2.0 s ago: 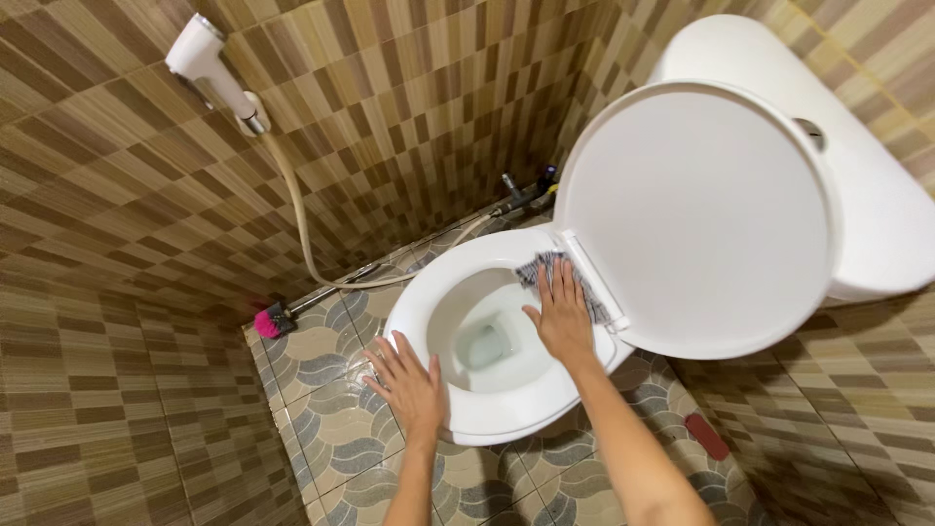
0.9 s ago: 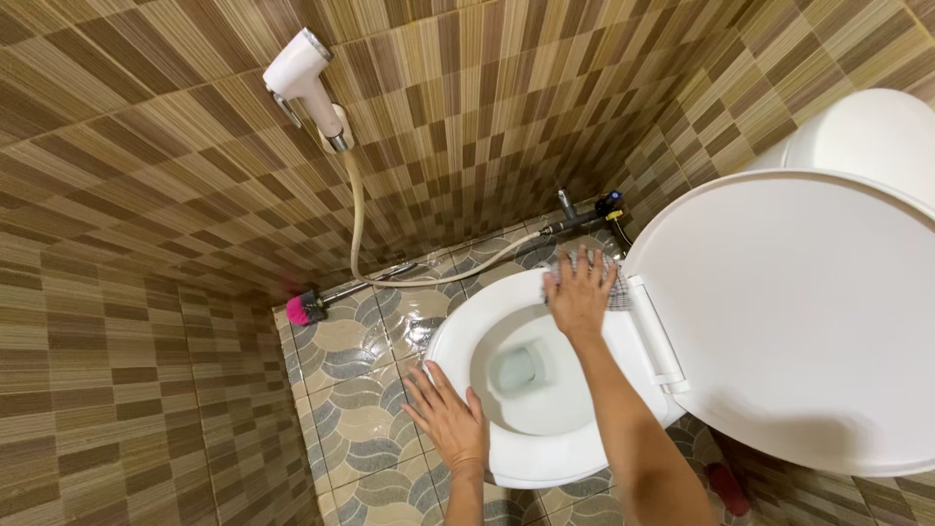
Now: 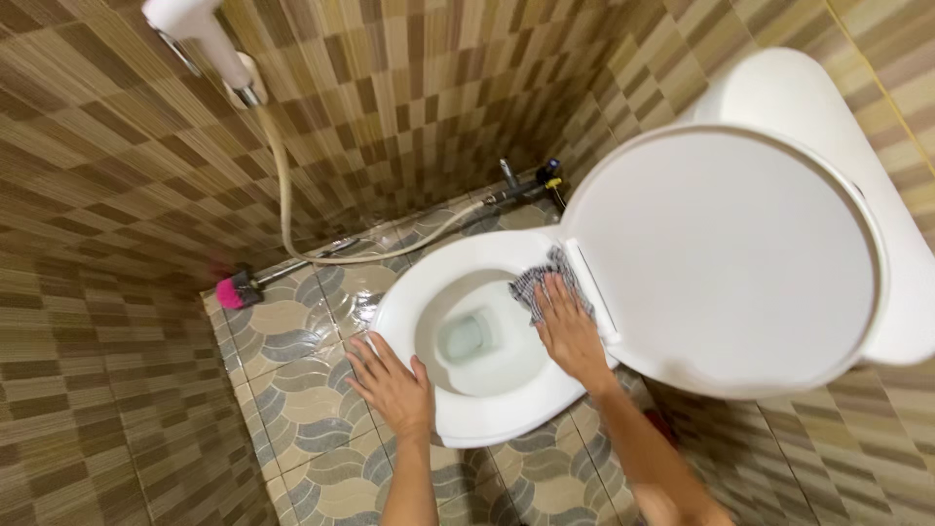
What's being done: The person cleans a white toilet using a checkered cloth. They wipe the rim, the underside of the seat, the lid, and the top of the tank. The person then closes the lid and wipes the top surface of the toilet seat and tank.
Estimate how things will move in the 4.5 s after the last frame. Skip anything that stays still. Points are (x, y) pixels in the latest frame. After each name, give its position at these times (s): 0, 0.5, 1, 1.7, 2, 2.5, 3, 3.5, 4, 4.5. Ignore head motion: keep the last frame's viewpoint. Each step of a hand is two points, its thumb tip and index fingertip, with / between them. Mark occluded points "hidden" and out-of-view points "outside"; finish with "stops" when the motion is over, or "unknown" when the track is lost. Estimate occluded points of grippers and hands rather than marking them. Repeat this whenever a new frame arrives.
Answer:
checkered cloth: (549, 289) (502, 396) (423, 333) (402, 284) (464, 240) (455, 246) (406, 307) (535, 230) (390, 332) (534, 237)
left hand: (412, 356)/(368, 333) (400, 354)/(361, 331) (360, 375)/(332, 355) (379, 364)/(349, 363) (380, 363)/(350, 361) (380, 367)/(351, 365) stops
right hand: (536, 320)/(540, 282) (466, 415)/(485, 378) (397, 371)/(392, 332) (378, 320)/(371, 284) (445, 259)/(443, 243) (475, 237)/(473, 232) (393, 325)/(378, 299) (514, 213)/(528, 234) (367, 343)/(384, 335) (503, 215)/(522, 235)

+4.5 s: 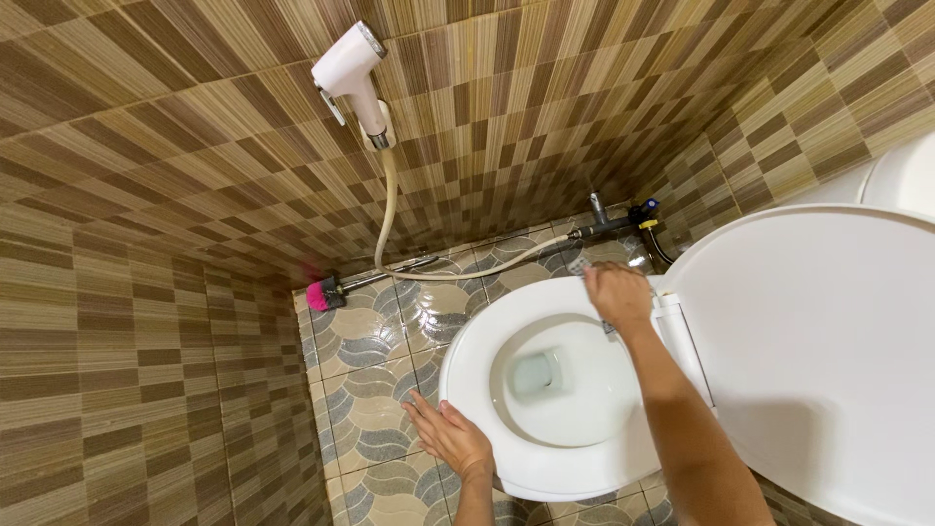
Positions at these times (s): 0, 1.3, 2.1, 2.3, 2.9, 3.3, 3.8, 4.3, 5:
checkered cloth: (614, 292) (615, 305) (488, 460) (500, 480) (558, 476) (474, 453) (462, 414) (475, 338) (470, 336)
left hand: (439, 403)/(409, 393) (433, 403)/(401, 392) (443, 389)/(397, 380) (441, 390)/(398, 379) (443, 384)/(402, 372) (435, 461)/(437, 432) (506, 428)/(471, 395) (490, 356)/(473, 315) (498, 349)/(479, 310)
right hand: (584, 265)/(599, 287) (598, 333)/(608, 294) (468, 482)/(492, 442) (478, 497)/(497, 453) (524, 488)/(561, 461) (465, 474)/(488, 427) (593, 415)/(639, 389) stops

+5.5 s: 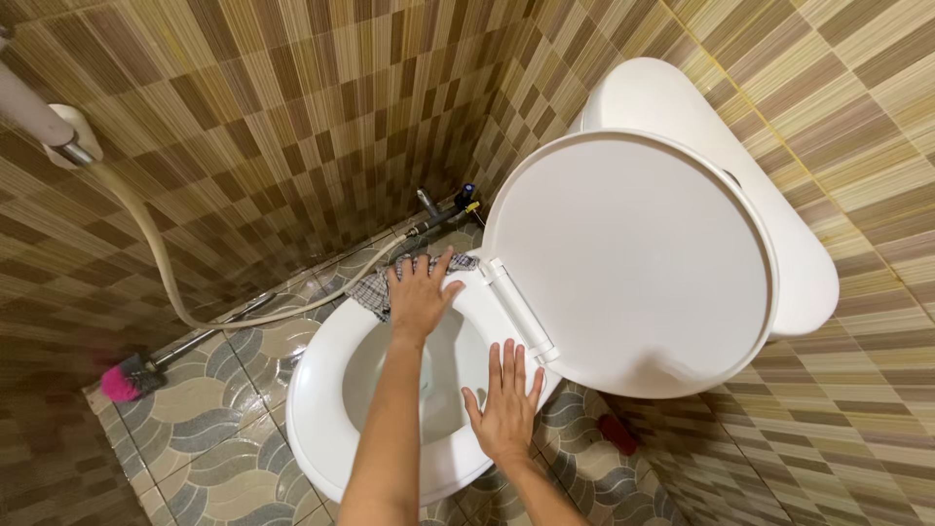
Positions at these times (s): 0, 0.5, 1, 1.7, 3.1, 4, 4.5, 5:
checkered cloth: (409, 281) (316, 371) (312, 388) (407, 290) (433, 475) (453, 294) (500, 390) (424, 277)
left hand: (461, 285)/(447, 250) (354, 379)/(318, 347) (341, 407)/(304, 376) (450, 289)/(437, 265) (371, 479)/(348, 448) (372, 430)/(320, 404) stops
right hand: (465, 387)/(498, 344) (466, 391)/(498, 350) (466, 394)/(499, 352) (465, 395)/(496, 351) (409, 507)/(422, 459) (429, 317)/(439, 271) (494, 392)/(489, 345) (390, 297)/(407, 257)

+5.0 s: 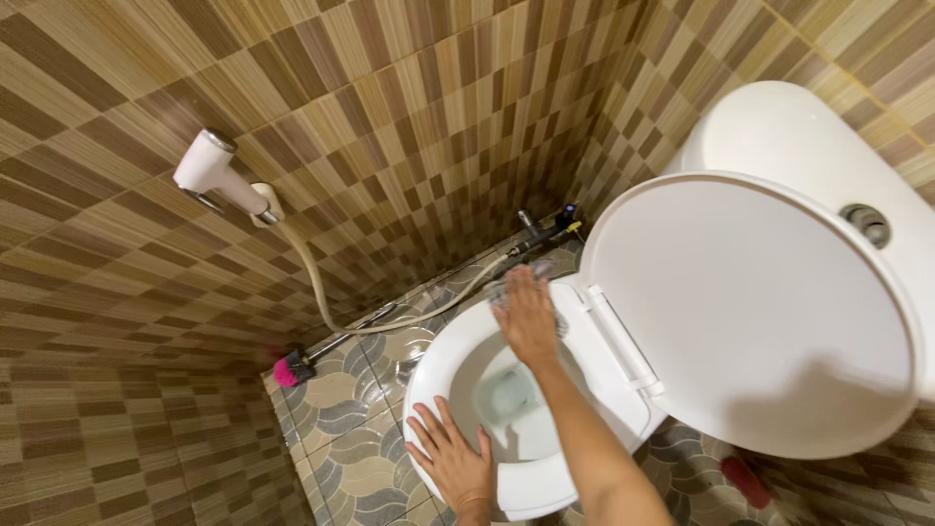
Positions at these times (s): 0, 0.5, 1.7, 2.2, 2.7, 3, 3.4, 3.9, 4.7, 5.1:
checkered cloth: (522, 288) (497, 306) (553, 306) (563, 441) (515, 487) (558, 444) (630, 364) (805, 516) (709, 402) (746, 253)
white toilet seat ring: (522, 397) (522, 397) (522, 397) (522, 397) (523, 385) (565, 395) (627, 346) (677, 346) (715, 326) (684, 314)
left hand: (476, 426)/(434, 397) (476, 428)/(429, 400) (463, 435)/(419, 406) (421, 445)/(395, 440) (405, 442)/(416, 426) (508, 438)/(501, 400) (612, 423)/(623, 365) (732, 355)/(677, 287) (673, 367)/(660, 322) (767, 278)/(711, 237)
right hand: (491, 306)/(507, 270) (463, 316)/(474, 307) (546, 340)/(541, 302) (531, 458)/(549, 421) (493, 462)/(496, 454) (562, 477)/(554, 426) (615, 324)/(579, 271) (837, 518)/(786, 428) (824, 278)/(807, 225) (806, 248)/(766, 239)

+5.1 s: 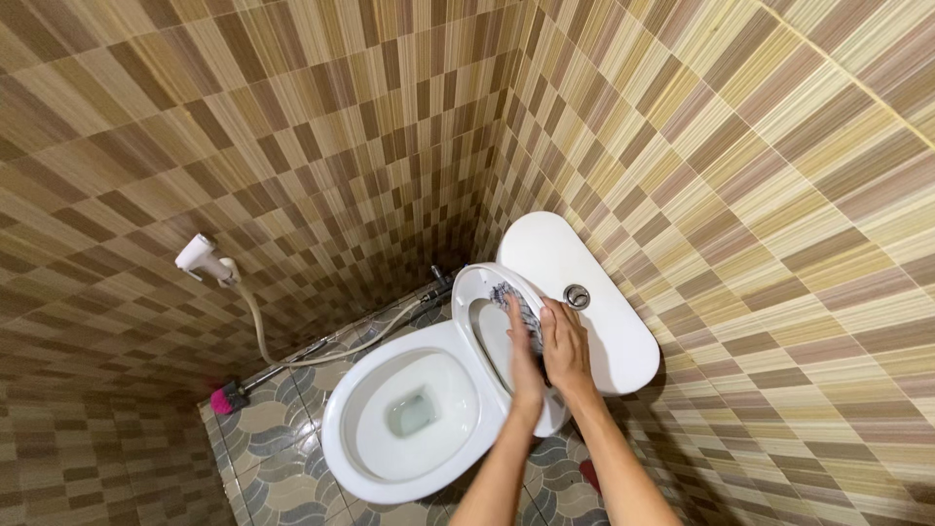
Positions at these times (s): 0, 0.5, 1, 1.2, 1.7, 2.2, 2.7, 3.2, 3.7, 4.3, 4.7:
checkered cloth: (517, 310) (490, 283) (541, 366) (518, 321) (515, 324) (475, 281) (535, 367) (539, 375) (501, 388) (481, 356) (519, 414)
left hand: (519, 325)/(506, 300) (506, 290)/(483, 270) (568, 396)/(543, 357) (547, 348)/(525, 314) (542, 350)/(516, 319) (500, 287)/(475, 269) (558, 388)/(532, 354) (538, 377)/(528, 355) (497, 405)/(507, 391) (492, 374)/(492, 357) (514, 418)/(524, 396)

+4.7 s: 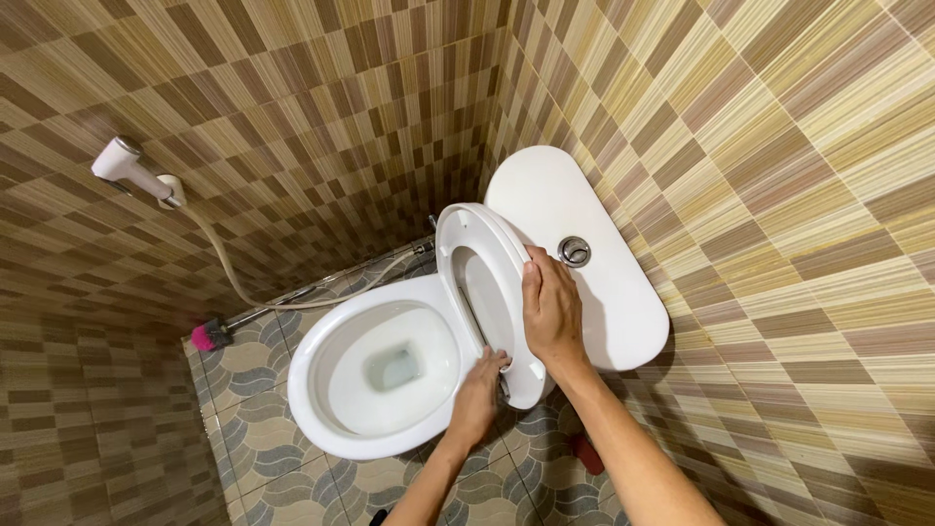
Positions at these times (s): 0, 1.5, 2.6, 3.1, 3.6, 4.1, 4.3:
checkered cloth: (498, 378) (513, 377) (489, 359) (508, 328) (497, 290) (523, 357) (495, 282)
left hand: (492, 381)/(505, 359) (513, 382)/(510, 347) (484, 365)/(493, 352) (507, 298)/(513, 292) (483, 260)/(498, 254) (509, 313)/(501, 300) (476, 253)/(496, 252)
right hand: (532, 264)/(523, 252) (513, 276)/(496, 231) stops

